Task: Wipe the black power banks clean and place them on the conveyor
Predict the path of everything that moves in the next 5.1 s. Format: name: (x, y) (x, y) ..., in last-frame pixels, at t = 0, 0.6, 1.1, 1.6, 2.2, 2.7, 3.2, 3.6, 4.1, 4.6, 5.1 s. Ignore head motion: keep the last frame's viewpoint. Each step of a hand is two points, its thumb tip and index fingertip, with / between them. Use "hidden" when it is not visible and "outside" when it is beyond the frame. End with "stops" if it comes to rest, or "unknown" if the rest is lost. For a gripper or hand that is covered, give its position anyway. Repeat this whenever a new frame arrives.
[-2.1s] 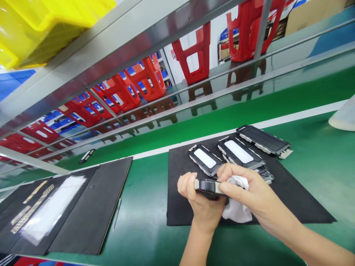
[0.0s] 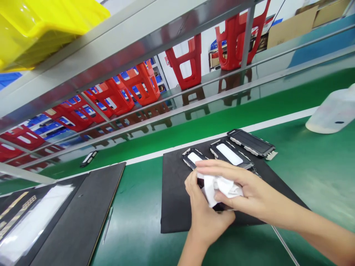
black power bank with white panel: (214, 194) (215, 191) (211, 189) (208, 160) (193, 161) (188, 165) (194, 164) (195, 163) (197, 162) (201, 162) (202, 162)
white wiping cloth: (219, 188) (239, 174) (240, 176) (243, 190) (227, 195) (255, 190) (229, 210) (230, 211) (235, 211) (264, 185) (218, 174)
left hand: (223, 203)/(201, 170) (212, 205)/(208, 165) (204, 202)/(221, 162) (185, 176)/(191, 159) (159, 159)/(198, 142) (155, 159)/(189, 140) (158, 159)/(199, 141) (158, 155)/(197, 137) (159, 153)/(199, 134) (163, 153)/(209, 139) (175, 160)/(218, 152)
right hand: (216, 193)/(198, 175) (226, 170)/(218, 171) (221, 169)/(229, 177) (233, 159)/(222, 159) (219, 190)/(211, 190) (244, 176)/(234, 183) (210, 185)/(210, 189) (213, 188)/(210, 190) (219, 190)/(222, 197) (247, 181)/(242, 173) (217, 202)/(203, 206)

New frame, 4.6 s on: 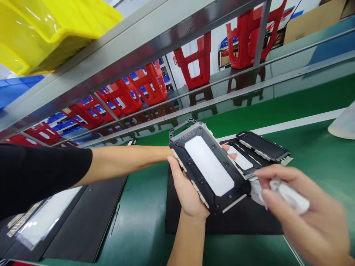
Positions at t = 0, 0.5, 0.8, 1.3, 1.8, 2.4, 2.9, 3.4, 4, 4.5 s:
black power bank with white panel: (209, 166) (210, 165) (225, 192) (216, 189) (209, 188) (202, 186) (206, 187) (206, 182) (198, 187) (202, 191)
white wiping cloth: (277, 195) (227, 179) (217, 162) (248, 146) (253, 153) (246, 208) (251, 221) (254, 218) (258, 231) (286, 234)
left hand: (170, 154)/(218, 142) (181, 162)/(227, 156) (191, 171)/(223, 164) (180, 171)/(224, 167) (176, 170)/(217, 164) (170, 177)/(207, 162) (175, 166)/(194, 164) (175, 162)/(193, 164) (158, 166)/(191, 149) (146, 168)/(184, 144)
right hand: (258, 189)/(253, 180) (226, 209)/(210, 212) (224, 153)/(213, 161) (234, 142)/(226, 148) (235, 148)/(227, 153) (231, 192)/(231, 202) (225, 209)/(226, 205) (226, 206)/(226, 199) (236, 211)/(225, 208) (251, 211)/(255, 193)

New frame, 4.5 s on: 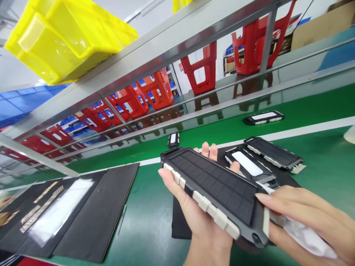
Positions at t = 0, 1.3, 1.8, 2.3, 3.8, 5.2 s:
black power bank with white panel: (216, 191) (221, 189) (218, 191) (242, 196) hidden hidden
white wiping cloth: (302, 233) (303, 250) (279, 205) (257, 165) hidden hidden
left hand: (162, 168)/(197, 147) (173, 163)/(211, 136) (164, 167)/(214, 138) (250, 205)/(232, 163) unknown
right hand: (266, 213)/(270, 193) (264, 230)/(280, 227) unknown

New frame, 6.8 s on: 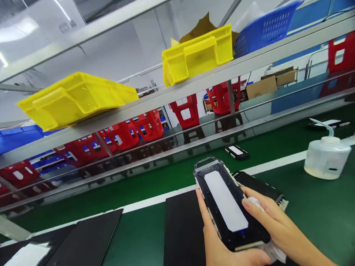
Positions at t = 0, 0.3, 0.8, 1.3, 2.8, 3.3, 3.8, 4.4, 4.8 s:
black power bank with white panel: (226, 202) (218, 212) (195, 160) hidden (238, 154) stops
white wiping cloth: (266, 236) (255, 250) (271, 200) (267, 156) (213, 179) (239, 175) (252, 179) (260, 229) (268, 232)
black power bank with white panel: (237, 151) (237, 151) (237, 151) (244, 139) hidden (220, 173) (230, 189) (223, 180) (232, 179)
left hand: (266, 246)/(199, 188) (221, 231)/(200, 210) (196, 161)/(195, 162) unknown
right hand: (242, 196)/(230, 189) (230, 211)/(238, 235) (253, 179)/(253, 184) (252, 147)/(256, 145) (226, 183)/(203, 175) (236, 170)/(226, 169) (228, 175)/(239, 187) (244, 209)/(234, 209) (248, 209)/(236, 207)

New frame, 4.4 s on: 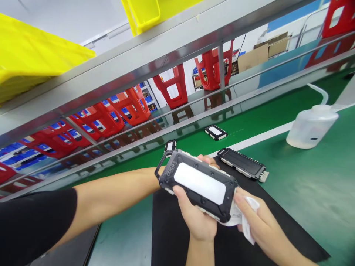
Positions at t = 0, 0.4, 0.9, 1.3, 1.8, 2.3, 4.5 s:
white wiping cloth: (244, 214) (254, 223) (247, 240) (242, 245) (244, 254) (246, 255) (257, 211)
black power bank with white panel: (199, 185) (209, 176) (208, 183) (203, 188) (202, 193) (202, 195) (206, 241)
left hand: (175, 181)/(197, 160) (174, 162)/(215, 154) (167, 165)/(218, 156) (163, 169)/(219, 160) (159, 171)/(216, 158) (157, 171)/(219, 159) outside/(194, 182)
right hand: (228, 194)/(217, 193) (233, 200)/(220, 195) (222, 209)/(212, 191) (219, 215)/(209, 190) (221, 220)/(208, 189) (221, 220)/(211, 194) (238, 192)/(227, 193)

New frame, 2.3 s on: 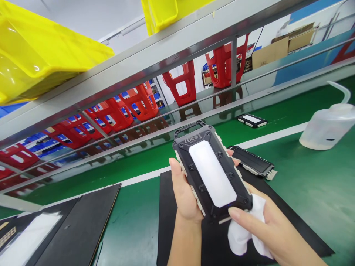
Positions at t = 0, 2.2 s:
white wiping cloth: (247, 229) (259, 189)
black power bank with white panel: (211, 173) (216, 189)
left hand: (171, 155)/(227, 148) (231, 236)/(203, 166)
right hand: (226, 199)/(217, 182) (243, 176)/(233, 173)

